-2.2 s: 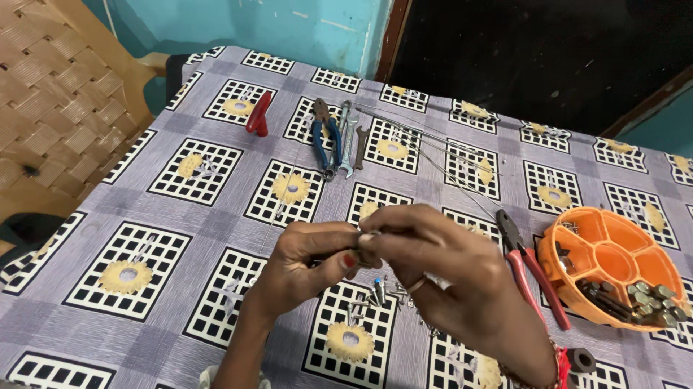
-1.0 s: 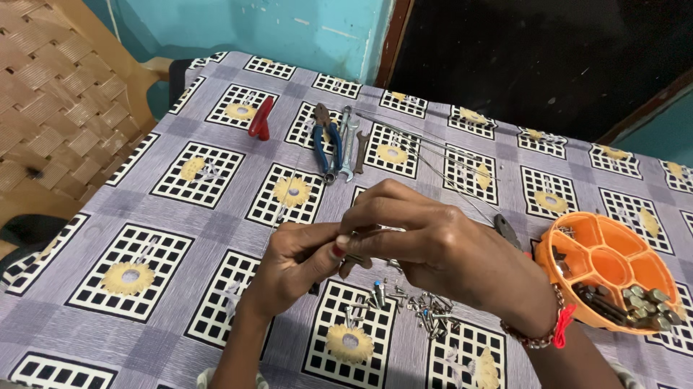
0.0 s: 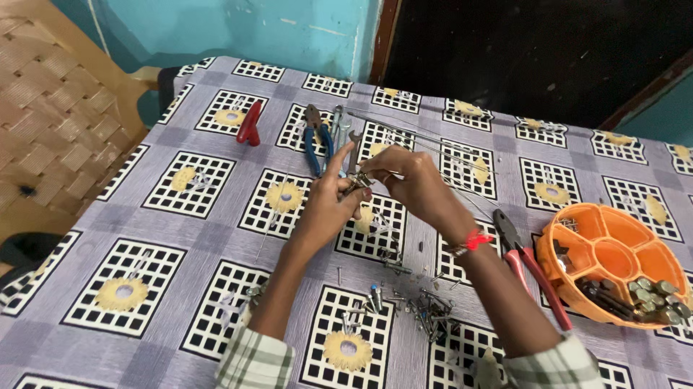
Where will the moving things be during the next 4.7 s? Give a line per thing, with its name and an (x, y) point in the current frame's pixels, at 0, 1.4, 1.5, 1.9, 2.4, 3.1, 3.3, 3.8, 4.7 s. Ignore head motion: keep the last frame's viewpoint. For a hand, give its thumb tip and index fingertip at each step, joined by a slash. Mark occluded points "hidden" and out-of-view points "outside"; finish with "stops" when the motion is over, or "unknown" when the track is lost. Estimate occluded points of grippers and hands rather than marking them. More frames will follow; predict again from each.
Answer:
metal shaft stacked with nuts: (349, 190) (315, 253) stops
left hand: (370, 195)/(348, 143) (397, 293)/(396, 255) (396, 293)/(395, 254) (394, 282)/(399, 257) (444, 251)/(461, 237) (596, 317)/(626, 306) (596, 314)/(631, 300) (510, 249)/(524, 233) (350, 245)/(351, 236)
right hand: (373, 172)/(362, 167) (439, 294)/(459, 236) (443, 322)/(439, 270) (486, 335)/(481, 285) (447, 336)/(439, 302) outside outside (674, 348)/(676, 324) (410, 287)/(405, 273)

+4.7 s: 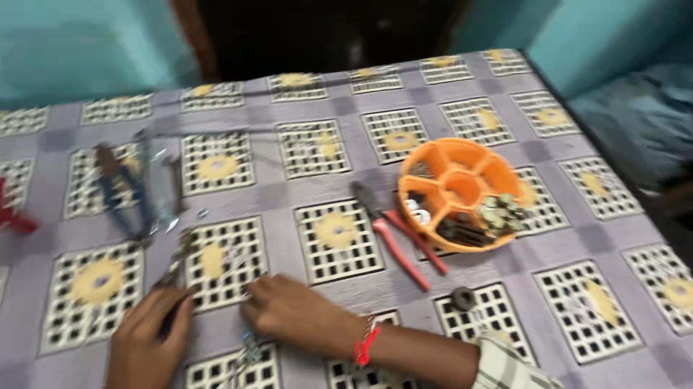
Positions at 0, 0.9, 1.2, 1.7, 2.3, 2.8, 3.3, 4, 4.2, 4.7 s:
steel hex bolt: hidden hidden hidden hidden hidden (320, 322) (324, 324) (491, 225) stops
left hand: (188, 302)/(185, 291) (194, 307)/(190, 297) (202, 305)/(198, 293) (165, 321)/(164, 308) (241, 369)/(262, 346) (266, 354)/(269, 335) (299, 349)/(301, 336) (294, 332)/(296, 326) (296, 335)/(299, 324) (295, 342)/(299, 325)
right hand: (266, 319)/(256, 305) (512, 233)/(517, 217) (507, 244)/(509, 230) (462, 276)/(452, 258) outside/(308, 350) (329, 326)/(325, 310) (345, 340)/(334, 318) (493, 229)/(494, 218) (492, 231)/(493, 218) (490, 237)/(488, 227)

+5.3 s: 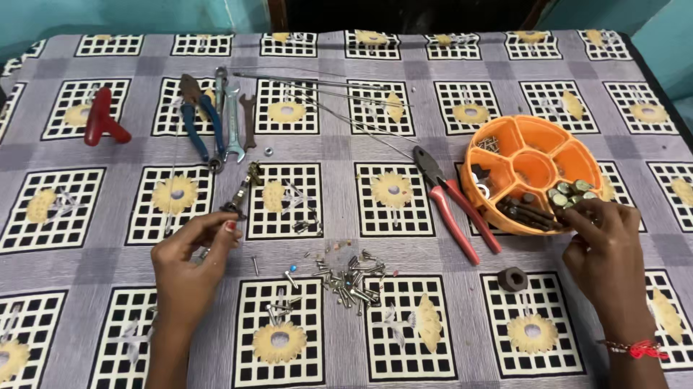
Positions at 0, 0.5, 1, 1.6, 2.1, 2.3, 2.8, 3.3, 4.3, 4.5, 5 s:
orange round compartment tray: (533, 172) (533, 172) (541, 179) (524, 192) (532, 223) (533, 217) stops
red-handled pliers: (447, 198) (447, 198) (447, 198) (447, 198) (447, 198) (447, 198) (447, 198) (447, 198) (447, 198) (447, 198) (430, 221)
dark cylindrical bushing: (512, 280) (512, 280) (512, 280) (512, 280) (512, 280) (512, 280) (447, 279) (461, 270) stops
left hand: (231, 230)/(235, 219) (223, 228)/(223, 217) (239, 236)/(240, 224) (245, 244)/(246, 235) (300, 265)/(303, 257) (320, 281)/(322, 271) (338, 298)/(349, 282) (325, 303)/(352, 287) (289, 231)/(298, 219) (300, 241)/(305, 233) (312, 243)/(316, 233)
right hand: (580, 241)/(564, 214) (541, 245)/(534, 232) (496, 241)/(500, 217) (488, 246)/(479, 223) (574, 323)/(553, 295) (540, 335)/(559, 319) (450, 323)/(462, 296) (404, 335)/(417, 331) (548, 226)/(549, 218) (536, 231)/(539, 222) (423, 294)/(423, 277)

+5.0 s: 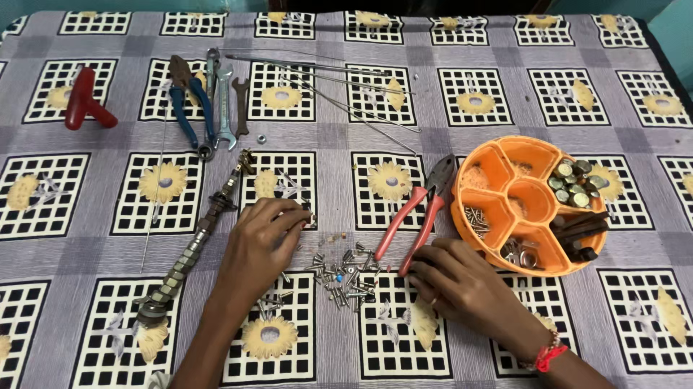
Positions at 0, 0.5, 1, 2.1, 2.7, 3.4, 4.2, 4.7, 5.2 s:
small blue cap: (339, 279) (339, 279) (339, 279) hidden hidden hidden (348, 270) (396, 216) hidden
small blue cap: (285, 261) (285, 261) (285, 261) (285, 261) (285, 261) (285, 261) (287, 261) (288, 260) (346, 288)
left hand: (301, 229)/(306, 218) (325, 265)/(351, 251) (325, 254)/(328, 244) (318, 263)/(318, 256) (287, 240)/(286, 237) (281, 236)/(280, 233) (326, 247)/(332, 244) (287, 270)/(281, 261) (337, 294)/(338, 284)
right hand: (414, 281)/(414, 265) (406, 288)/(412, 276) (404, 292)/(414, 288) (418, 275)/(435, 288) (351, 284)/(323, 270) (349, 290)/(330, 279) (355, 257)/(335, 270) (392, 203)/(376, 213) (343, 250)/(331, 289)

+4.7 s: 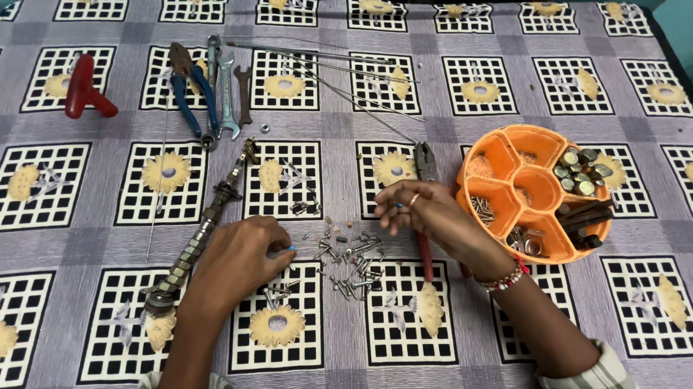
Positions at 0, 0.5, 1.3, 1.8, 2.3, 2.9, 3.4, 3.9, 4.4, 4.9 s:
small blue cap: (291, 249) (350, 276) hidden hidden hidden hidden hidden hidden hidden hidden
left hand: (290, 258)/(283, 249) (341, 282)/(342, 272) (266, 219)/(263, 213) (253, 213)/(256, 208) (221, 199)/(221, 189) (223, 201)/(226, 188) (223, 200)/(227, 186) (234, 197)/(232, 184) (234, 204)/(235, 187) (280, 215)/(284, 200)
right hand: (396, 190)/(379, 201) (347, 238)/(336, 277) (379, 305)/(373, 292) (425, 250)/(420, 269) (392, 281)/(399, 287) (418, 298)/(417, 297) (432, 289)/(433, 289) (540, 232)/(543, 233) (518, 230)/(518, 219) (463, 229)/(467, 230)

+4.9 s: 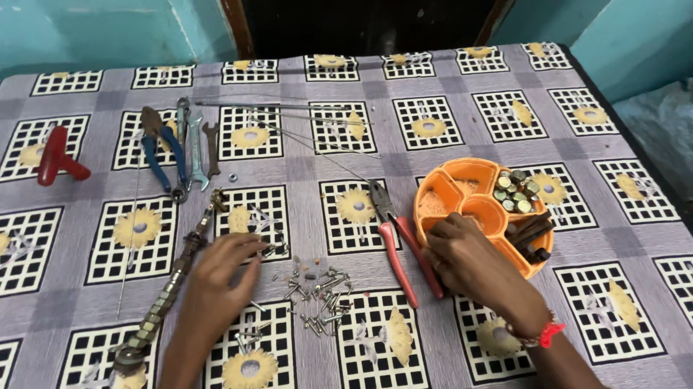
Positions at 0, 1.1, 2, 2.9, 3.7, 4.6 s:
left hand: (255, 261)/(258, 246) (326, 370)/(333, 364) (319, 366)/(322, 359) (327, 296)/(327, 288) (326, 300)/(329, 288) (313, 281)/(321, 266)
right hand: (428, 254)/(432, 255) (438, 267)/(440, 264) (430, 267)/(435, 256) (364, 309)/(339, 285) (360, 288)/(352, 275) (355, 305)/(336, 286)

